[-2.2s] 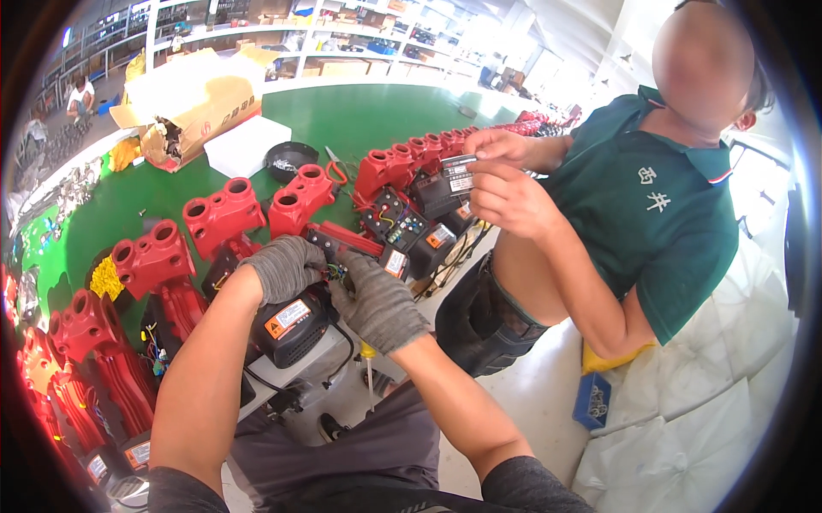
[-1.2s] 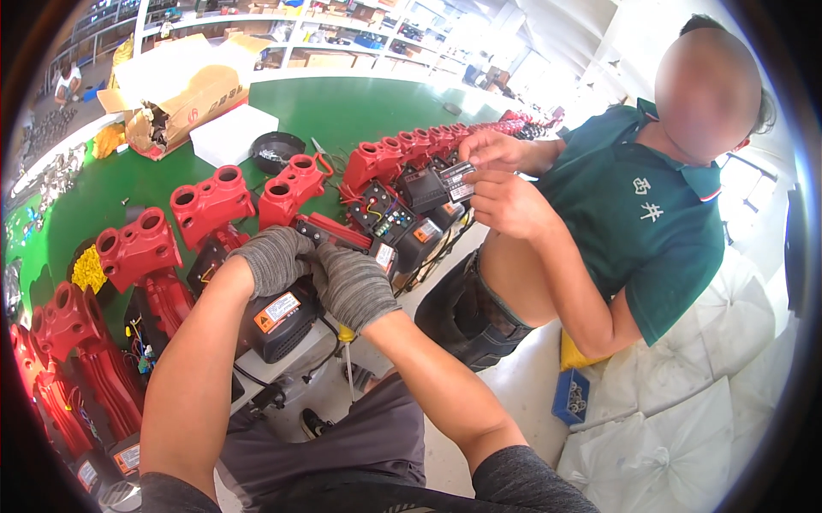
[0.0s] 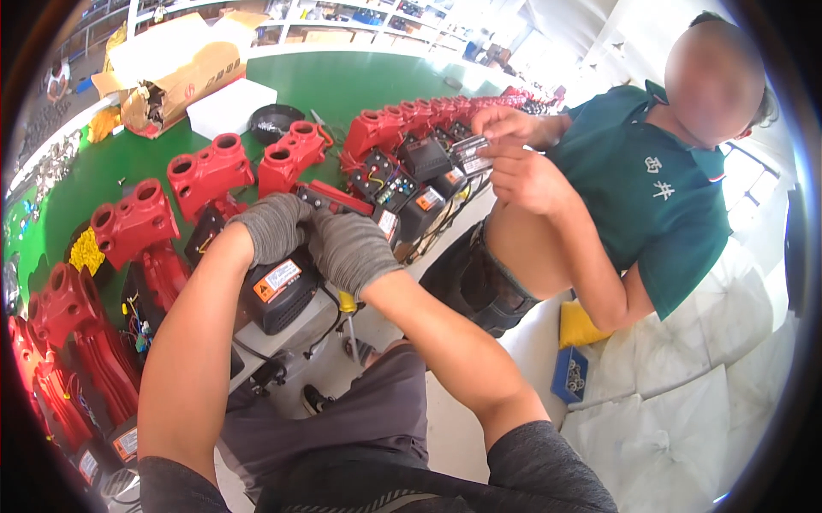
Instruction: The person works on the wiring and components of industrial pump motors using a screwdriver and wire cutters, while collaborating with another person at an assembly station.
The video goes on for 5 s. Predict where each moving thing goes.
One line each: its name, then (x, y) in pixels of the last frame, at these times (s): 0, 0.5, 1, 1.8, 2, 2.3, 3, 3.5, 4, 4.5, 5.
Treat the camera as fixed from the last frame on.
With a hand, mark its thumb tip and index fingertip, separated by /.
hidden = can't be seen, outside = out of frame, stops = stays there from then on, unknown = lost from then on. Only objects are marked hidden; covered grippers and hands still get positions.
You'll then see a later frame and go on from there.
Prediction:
yellow-handled screwdriver: (348, 310) (368, 314) (360, 313) (349, 312) stops

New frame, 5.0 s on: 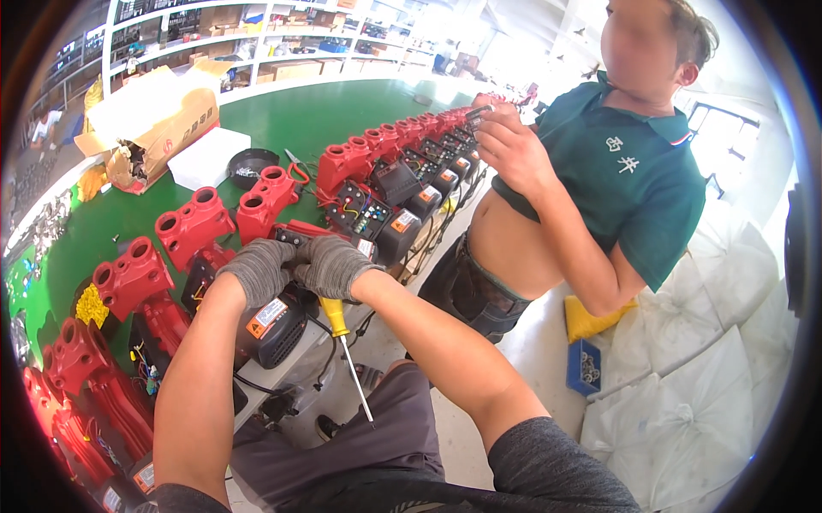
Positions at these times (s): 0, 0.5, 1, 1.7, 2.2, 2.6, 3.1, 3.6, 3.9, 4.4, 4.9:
yellow-handled screwdriver: (340, 333) (337, 336) (342, 329) (327, 333) (318, 327) (309, 326) (310, 325) (314, 326) (313, 325) (305, 326) (322, 329)
right hand: (299, 273)/(294, 263) (297, 275)/(291, 264) (304, 266)/(300, 254) (290, 269)/(299, 259) (288, 258)/(297, 248) (290, 254)/(294, 248) (291, 252)/(298, 253) (293, 255)/(300, 251) (292, 253)/(304, 256) (284, 248)/(296, 247) (296, 260)/(298, 251)

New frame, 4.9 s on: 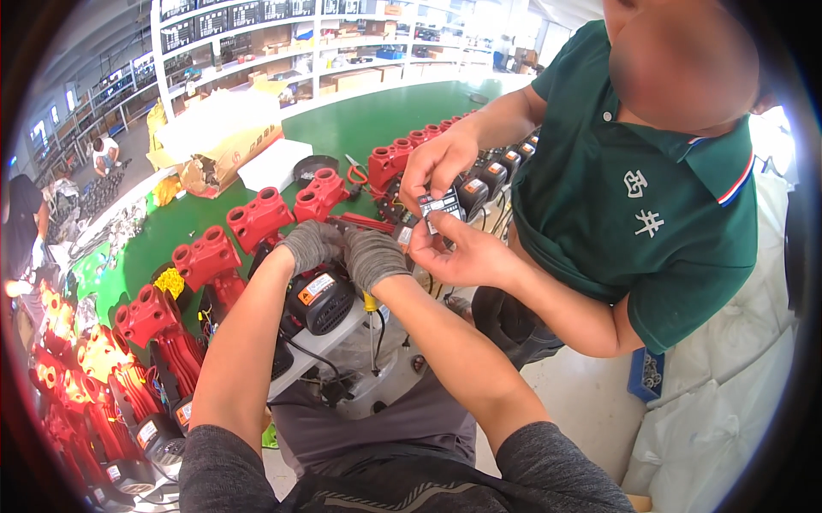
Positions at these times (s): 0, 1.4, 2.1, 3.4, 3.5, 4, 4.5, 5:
yellow-handled screwdriver: (371, 309) (364, 322) (413, 330) (360, 265) (359, 265) (350, 263) (358, 267) (360, 273)
left hand: (337, 255)/(344, 246) (342, 255)/(348, 250) (349, 253)/(353, 248) (356, 253)/(358, 248) (355, 256)/(358, 244) stops
right hand: (350, 248)/(353, 241) (349, 253)/(356, 249) (403, 270)/(418, 253) (376, 224)/(384, 204) (377, 230)/(382, 214) (353, 266)/(360, 231) (386, 276)/(381, 243) (383, 281)/(379, 251)

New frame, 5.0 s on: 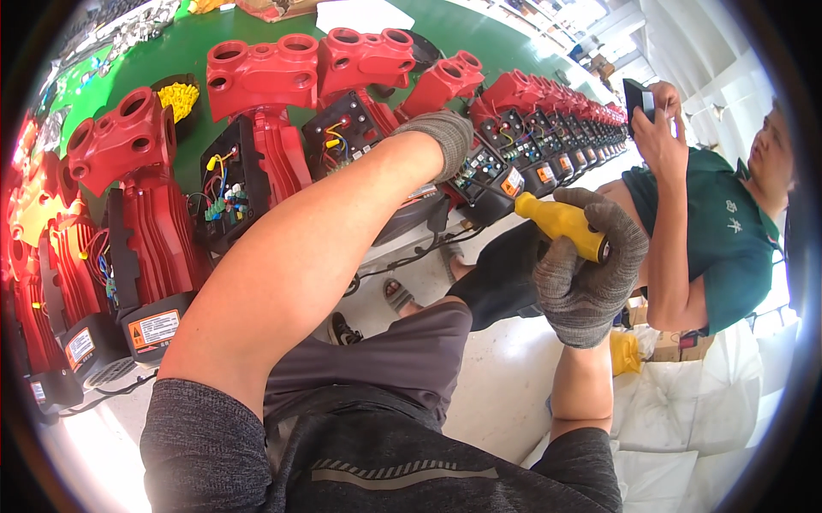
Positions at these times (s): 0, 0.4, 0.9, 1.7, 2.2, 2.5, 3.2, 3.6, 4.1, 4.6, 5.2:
yellow-handled screwdriver: (534, 209) (532, 209) (562, 247) (519, 183) (504, 213) stops
right hand: (556, 234)/(590, 205) (555, 234)/(590, 211) (602, 239)/(638, 206) (515, 170)/(525, 153) (514, 168)/(523, 152) stops

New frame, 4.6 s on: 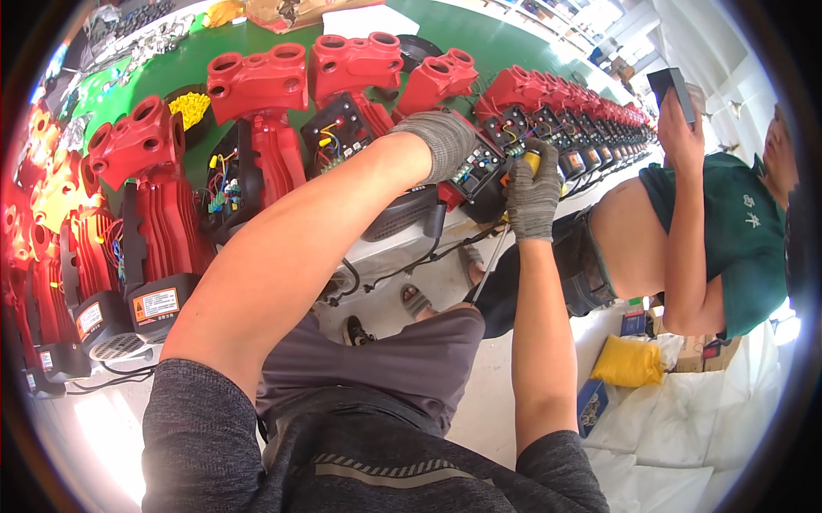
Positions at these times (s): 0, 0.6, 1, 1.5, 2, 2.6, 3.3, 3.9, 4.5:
yellow-handled screwdriver: (510, 215) (510, 215) (511, 211) (560, 197) (511, 195) (507, 193) (501, 192) (481, 195) (471, 198)
right hand: (521, 161)/(526, 145) (521, 159)/(526, 144) (522, 160)/(528, 144) (594, 200)/(631, 154) (539, 218)/(583, 188) (533, 217)/(576, 184) (525, 220)/(567, 188) (495, 233)/(499, 204) (524, 240)/(499, 208)

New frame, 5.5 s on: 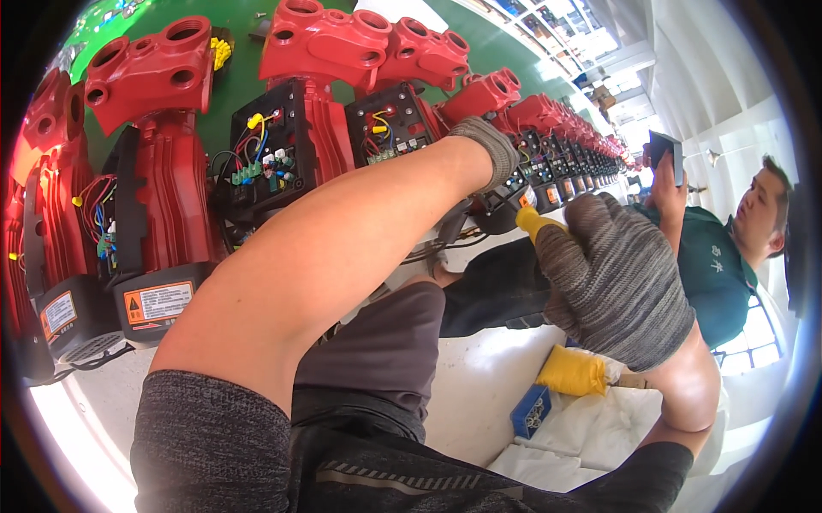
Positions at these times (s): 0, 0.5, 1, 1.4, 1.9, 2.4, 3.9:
yellow-handled screwdriver: (532, 223) (527, 218) (527, 216) (528, 219) (555, 241) (563, 243) (539, 356)
left hand: (482, 170)/(486, 167) (482, 169)/(485, 165) (476, 168)/(482, 165) (484, 173)/(490, 169) (498, 177)/(503, 172) (491, 178)/(499, 169) (458, 180)/(456, 174)
right hand: (552, 266)/(553, 231) (555, 258)/(550, 221) (542, 257)/(536, 223) (532, 252)/(530, 226) (525, 255)/(519, 238) (533, 220)/(530, 200) (540, 335)/(538, 333)

